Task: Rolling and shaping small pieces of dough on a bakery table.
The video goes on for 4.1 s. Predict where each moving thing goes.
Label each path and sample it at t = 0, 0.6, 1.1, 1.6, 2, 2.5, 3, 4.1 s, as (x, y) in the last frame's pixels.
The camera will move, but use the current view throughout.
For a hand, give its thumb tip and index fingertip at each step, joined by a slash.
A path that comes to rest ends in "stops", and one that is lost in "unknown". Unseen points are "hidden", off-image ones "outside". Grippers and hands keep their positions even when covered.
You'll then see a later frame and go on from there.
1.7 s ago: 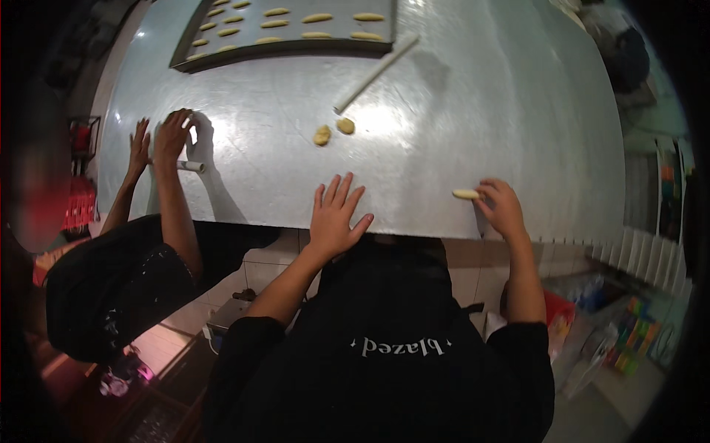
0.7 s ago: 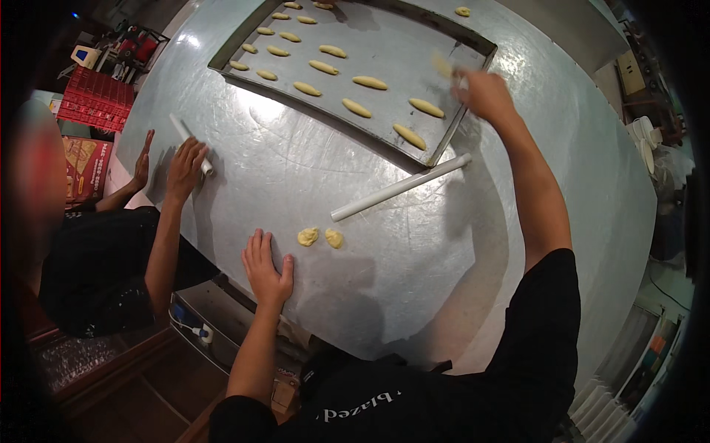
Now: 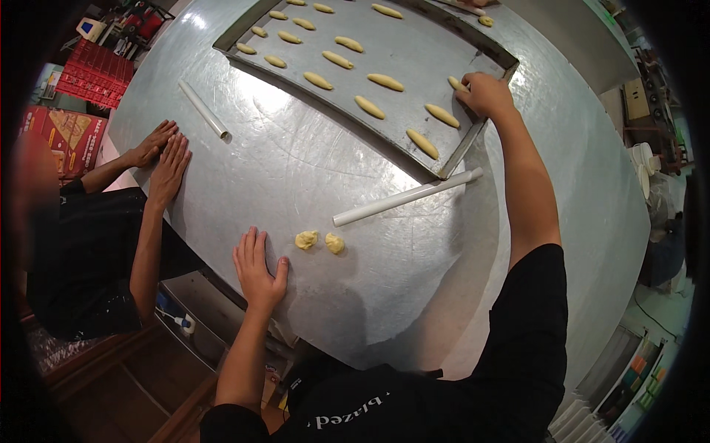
white rolling pin: (408, 196) (408, 196) (408, 196) (408, 196) (408, 196) (433, 237) (447, 326) (432, 313)
small yellow dough piece: (335, 243) (335, 243) (335, 243) (335, 243) (335, 243) (335, 243) (372, 263) (417, 331)
tapered dough roll: (385, 81) (384, 78) (370, 35) (371, 22) stops
left hand: (283, 260)/(263, 234) (287, 259)/(266, 233) (292, 263)/(270, 236) (290, 262)/(270, 239) (291, 252)/(271, 228) (313, 254)/(303, 222) (380, 256)/(388, 248) (424, 295)/(434, 260)
right hand: (459, 93)/(463, 85) (385, 83)/(389, 75) (359, 50)/(366, 43) (354, 44)/(362, 37) (381, 85)/(377, 72) (448, 240)/(445, 228) (448, 341)/(459, 331) (453, 288)/(489, 274)

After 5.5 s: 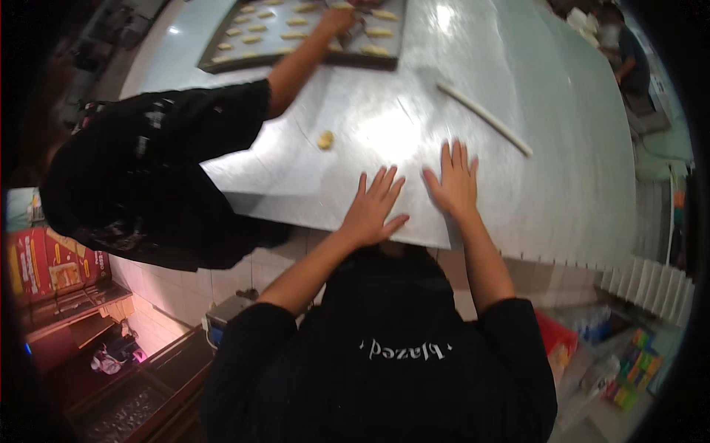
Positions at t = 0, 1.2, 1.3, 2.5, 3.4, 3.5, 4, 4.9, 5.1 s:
small yellow dough piece: hidden (445, 128) (438, 114) (364, 79) (377, 110) (372, 126) (375, 133) (339, 1) outside
left hand: (406, 219)/(400, 179) (330, 186)/(298, 171) (328, 185)/(296, 172) (334, 190)/(300, 178) (332, 185)/(300, 172) (333, 184)/(300, 171) unknown
right hand: (425, 171)/(448, 144) (454, 142)/(449, 134) (449, 124)/(444, 116) (374, 70)/(362, 75) (377, 121)/(376, 108) (382, 132)/(377, 115) (381, 136)/(379, 129) outside outside

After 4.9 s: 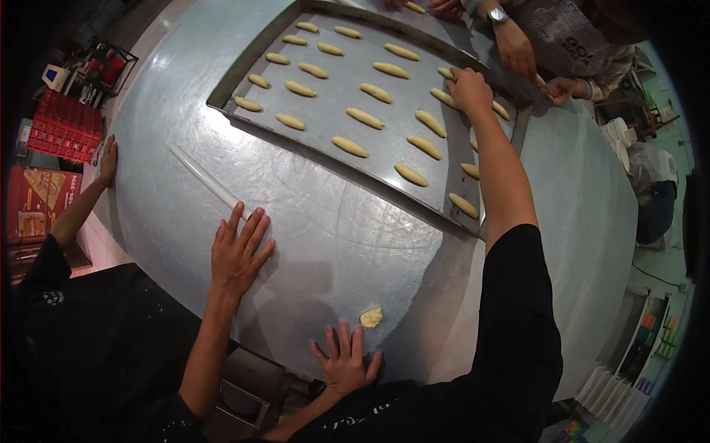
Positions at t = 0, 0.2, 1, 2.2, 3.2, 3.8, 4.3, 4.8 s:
white rolling pin: hidden hidden (485, 354) (451, 368) (457, 329) (485, 254) stops
small yellow dough piece: (371, 317) (371, 317) (373, 304) (444, 344) (444, 344) (448, 325) hidden hidden
left hand: (376, 351)/(355, 328) (376, 354)/(355, 330) (374, 296)/(365, 275) (413, 359)/(421, 346) (419, 377)/(421, 343) (440, 351)/(450, 301) (413, 369)/(419, 340) (351, 343)/(335, 315)
right hand: (455, 75)/(458, 67) (475, 88)/(473, 76) (483, 338)/(491, 328) (447, 359)/(453, 347) (472, 337)/(473, 326) (435, 321)/(455, 292) (423, 333)/(450, 306) (408, 333)/(435, 305)

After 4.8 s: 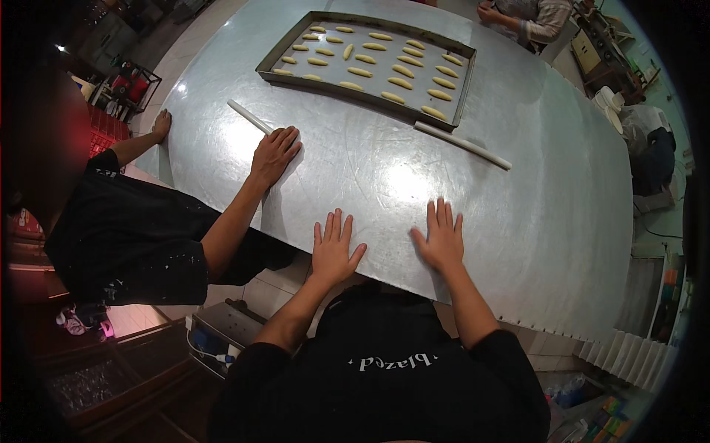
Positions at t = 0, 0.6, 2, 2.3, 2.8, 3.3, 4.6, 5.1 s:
small yellow dough piece: hidden (436, 253) (426, 147) (400, 168) stops
left hand: (362, 246)/(347, 217) (362, 248)/(347, 217) (357, 225)/(349, 212) (374, 142)/(369, 137) (404, 92)/(406, 87) (432, 105)/(433, 106) (434, 91)/(437, 90) (438, 78)/(440, 76)
right hand: (413, 235)/(432, 207) (431, 233)/(435, 216) (423, 164)/(427, 146) (409, 180)/(410, 162) (452, 106)/(450, 95) (452, 113)/(451, 111) (452, 100)/(451, 96) (455, 84)/(453, 82)

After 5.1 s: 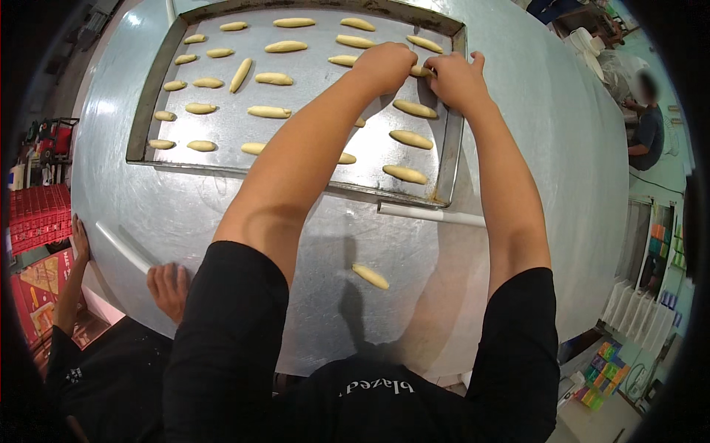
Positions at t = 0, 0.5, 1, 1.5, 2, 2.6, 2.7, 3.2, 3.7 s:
small yellow dough piece: (371, 276) (371, 276) (368, 275) (448, 49) (428, 41) stops
left hand: (408, 70)/(410, 65) (400, 68)/(414, 53) (325, 186)/(330, 161) (317, 254)/(312, 236) (323, 253)/(316, 234) (326, 253)/(318, 234) (325, 253)/(317, 234) (326, 252)/(317, 234) (329, 242)/(320, 225)
right hand: (436, 78)/(431, 72) (451, 70)/(445, 61) (371, 290)/(372, 265) (469, 86)/(470, 60) (436, 55)/(432, 42) (430, 54)/(427, 44) (433, 59)/(429, 50) (440, 69)/(433, 52) (476, 208)/(481, 194)

